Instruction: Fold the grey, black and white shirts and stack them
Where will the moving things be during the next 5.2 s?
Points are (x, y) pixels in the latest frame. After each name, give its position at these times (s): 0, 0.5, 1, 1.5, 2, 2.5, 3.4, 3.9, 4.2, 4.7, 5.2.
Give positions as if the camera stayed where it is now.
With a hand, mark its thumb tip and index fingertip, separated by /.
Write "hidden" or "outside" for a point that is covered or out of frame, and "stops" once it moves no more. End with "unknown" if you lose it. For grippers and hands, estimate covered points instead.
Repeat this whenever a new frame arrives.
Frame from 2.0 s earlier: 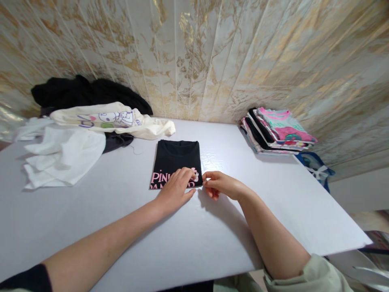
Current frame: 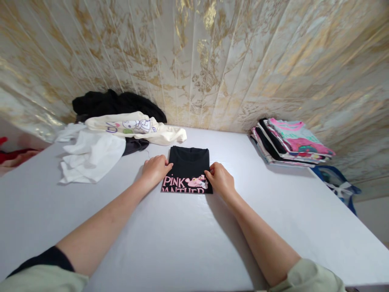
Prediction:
black Pink Panther T-shirt: (188, 169) (188, 171) (188, 175) (189, 183) (193, 182) (198, 182) (238, 168) (322, 119) (311, 118) (301, 127) (300, 131)
left hand: (172, 164)/(167, 167) (172, 163)/(168, 166) (176, 165)/(169, 165) (181, 163)/(177, 169) (182, 165)/(174, 167) (193, 170)/(189, 170) (188, 167)/(185, 174) (189, 170)/(186, 174) unknown
right hand: (207, 171)/(210, 172) (206, 168)/(210, 170) (207, 171)/(210, 168) (206, 170)/(207, 174) (208, 171)/(210, 170) (211, 170)/(207, 165) (239, 163)/(236, 158) (325, 116)/(325, 111) (314, 118)/(314, 113) (310, 117)/(307, 120) (322, 142)/(325, 137)

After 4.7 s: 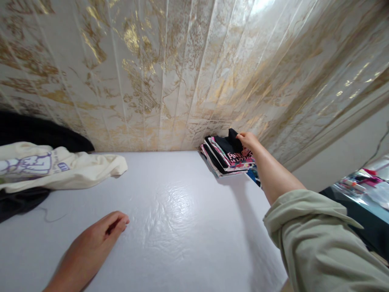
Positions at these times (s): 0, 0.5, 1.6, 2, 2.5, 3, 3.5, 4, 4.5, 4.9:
white buttoned shirt: outside outside outside outside outside outside hidden outside (143, 231) (145, 217)
left hand: (127, 222)/(123, 228) (127, 222)/(124, 228) (128, 220)/(123, 228) (126, 221)/(125, 230) (123, 223)/(125, 231) (78, 231)/(86, 230) outside (151, 290)/outside (93, 276)/(103, 272) (94, 243)/(99, 232)
right hand: (237, 136)/(236, 138) (248, 154)/(249, 150) (221, 139)/(226, 138) (213, 140)/(218, 137) (139, 240)/(129, 224) (139, 237)/(128, 226) (138, 237)/(129, 228) (128, 253)/(121, 235) (190, 194)/(188, 200) (153, 238)/(144, 228)

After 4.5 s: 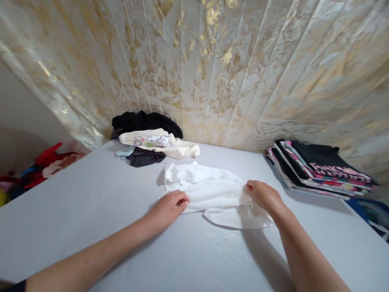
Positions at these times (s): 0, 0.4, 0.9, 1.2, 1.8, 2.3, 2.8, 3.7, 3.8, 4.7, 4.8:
white buttoned shirt: (213, 193) (213, 185) (213, 195) (222, 189) (222, 196) (219, 195) (215, 199) (203, 234) (206, 235) (226, 154) (224, 139)
left hand: (187, 202)/(189, 204) (185, 188)/(186, 184) (184, 176)/(185, 180) (172, 170)/(174, 165) (183, 182)/(185, 179) (192, 170)/(193, 170) (182, 217)/(181, 224) (206, 192)/(204, 199) (197, 168)/(196, 173) (172, 86)/(172, 93) (168, 67)/(162, 61)
right hand: (250, 186)/(247, 192) (217, 203)/(211, 193) (210, 210)/(207, 211) (251, 168)/(245, 167) (238, 194)/(236, 184) (269, 183)/(271, 178) (263, 221)/(249, 210) (202, 173)/(202, 178) (202, 177)/(201, 177) (331, 99)/(324, 106) (369, 91)/(357, 96)

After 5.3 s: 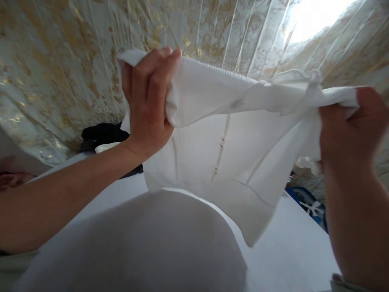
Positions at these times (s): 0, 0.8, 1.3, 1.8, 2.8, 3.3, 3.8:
white buttoned shirt: (219, 154) (190, 203) (190, 203) (188, 207) (191, 211) stops
left hand: (177, 97)/(183, 57) (160, 192)/(159, 195) (165, 173)/(165, 169) (149, 150)/(151, 147) (157, 187)/(156, 187) (151, 186)/(150, 187) (147, 184)/(147, 185)
right hand: (323, 105)/(318, 99) (219, 210)/(214, 201) (222, 193)/(219, 194) (217, 195)/(214, 190) (230, 191)/(227, 192) (236, 195)/(237, 196) (239, 196)/(240, 198)

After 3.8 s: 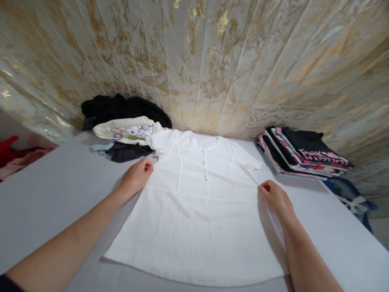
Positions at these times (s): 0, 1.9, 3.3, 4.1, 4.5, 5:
white buttoned shirt: (201, 203) (263, 173) (202, 184) (198, 216) (199, 214) (199, 213)
left hand: (151, 168)/(151, 170) (153, 166)/(150, 172) (170, 177)/(172, 184) (173, 165)/(174, 169) (171, 148)/(172, 146) (150, 144)/(155, 141)
right hand: (261, 187)/(261, 190) (263, 101)/(248, 111) (223, 238)/(223, 238) (243, 171)/(240, 173) (251, 164)/(252, 171) (245, 159)/(247, 166)

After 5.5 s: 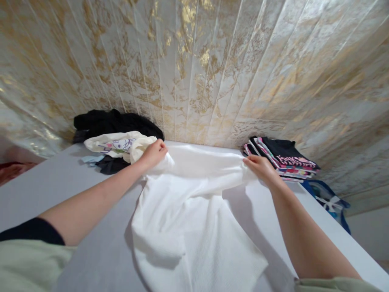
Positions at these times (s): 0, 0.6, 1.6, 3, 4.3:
white buttoned shirt: (194, 215) (191, 212) (200, 209) (204, 210) (209, 209)
left hand: (165, 148)/(165, 149) (165, 171)/(168, 169) (166, 156)/(169, 155) (170, 176)/(172, 169) (170, 178)/(173, 173)
right hand: (242, 159)/(244, 165) (223, 191)/(219, 183) (236, 176)/(235, 172) (259, 227)/(259, 224) (247, 185)/(244, 180)

